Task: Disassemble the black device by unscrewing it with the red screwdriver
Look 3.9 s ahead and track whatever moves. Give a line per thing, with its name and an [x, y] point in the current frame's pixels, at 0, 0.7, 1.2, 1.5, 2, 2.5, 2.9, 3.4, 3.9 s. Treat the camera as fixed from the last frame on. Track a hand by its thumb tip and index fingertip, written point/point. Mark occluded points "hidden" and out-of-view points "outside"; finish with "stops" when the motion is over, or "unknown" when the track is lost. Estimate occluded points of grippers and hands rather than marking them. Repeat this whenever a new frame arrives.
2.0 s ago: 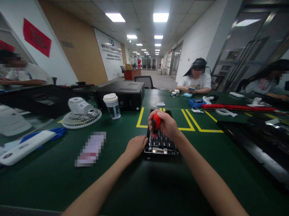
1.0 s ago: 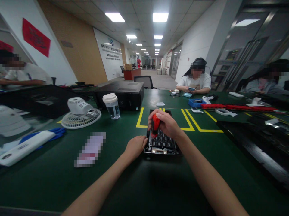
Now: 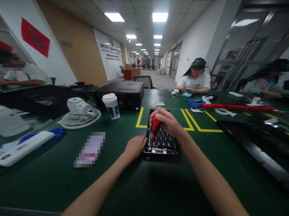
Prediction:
right hand: [156, 116]/[155, 118] [156, 117]/[156, 118] [156, 117]/[158, 118] [155, 117]/[159, 118] [154, 118]/[159, 118] [154, 116]/[160, 118] [153, 116]/[160, 118] [151, 115]/[159, 117] [151, 114]/[160, 118]

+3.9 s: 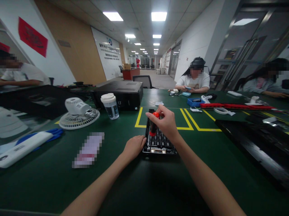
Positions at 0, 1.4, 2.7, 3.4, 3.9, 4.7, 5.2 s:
right hand: [149, 114]/[158, 118] [146, 116]/[147, 119] [153, 114]/[149, 118] [151, 116]/[148, 118] [150, 116]/[148, 117] [151, 115]/[154, 117] [151, 115]/[155, 117]

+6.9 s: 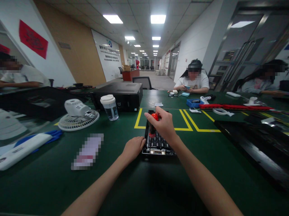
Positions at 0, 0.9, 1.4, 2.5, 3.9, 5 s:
right hand: [148, 114]/[158, 119] [151, 113]/[158, 119] [152, 112]/[148, 114] [156, 114]/[152, 117] [154, 116]/[155, 117] [148, 117]/[153, 119]

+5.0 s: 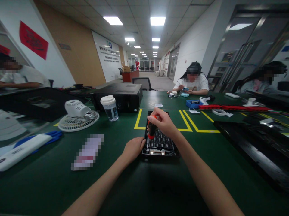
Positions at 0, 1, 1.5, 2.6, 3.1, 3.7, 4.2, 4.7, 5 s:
right hand: [148, 118]/[153, 120] [146, 115]/[156, 120] [146, 114]/[155, 120] [147, 114]/[147, 116] [151, 115]/[145, 118] [154, 115]/[150, 117] [154, 116]/[151, 118] [149, 119]/[147, 120] [149, 118]/[148, 119]

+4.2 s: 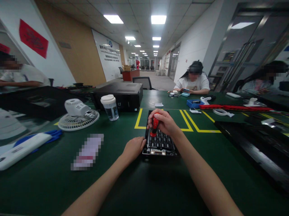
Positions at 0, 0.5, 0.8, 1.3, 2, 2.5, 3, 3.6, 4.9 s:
red and black screwdriver: [154, 128] [152, 131] [152, 130] [151, 130] [152, 131] [161, 128] [197, 152] [186, 133] [169, 112]
black keyboard device: [160, 139] [161, 139] [160, 140] [160, 140] [161, 140] [161, 138] [158, 133] [154, 118] [150, 100]
left hand: [146, 140]/[145, 143] [146, 140]/[145, 143] [146, 140]/[145, 142] [146, 140]/[145, 142] [147, 140]/[145, 143] [146, 140]/[145, 143] [146, 140]/[145, 141] [153, 148]/[154, 144] [158, 158]/[157, 157]
right hand: [155, 116]/[152, 117] [150, 119]/[148, 120] [150, 118]/[149, 119] [149, 118]/[148, 119] [149, 118]/[149, 119] [166, 115]/[162, 116] [170, 158]/[169, 152] [164, 134]/[167, 132] [157, 108]/[160, 107]

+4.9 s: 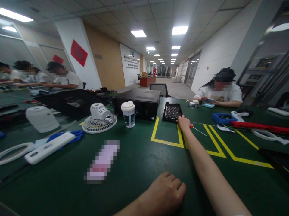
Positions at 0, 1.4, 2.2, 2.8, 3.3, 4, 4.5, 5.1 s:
red and black screwdriver: [192, 126] hidden outside [277, 214] [270, 200] [261, 192] [250, 192] [248, 175]
flat black tray-like casing: [278, 163] hidden outside [227, 191] [213, 184] [208, 179] [214, 188] [206, 179]
left hand: [184, 196]/[182, 192] [186, 202]/[184, 197] [180, 190]/[183, 181] [168, 172]/[171, 156] [167, 176]/[168, 164] [164, 176]/[163, 166] [171, 167]/[168, 162] [172, 166]/[172, 165]

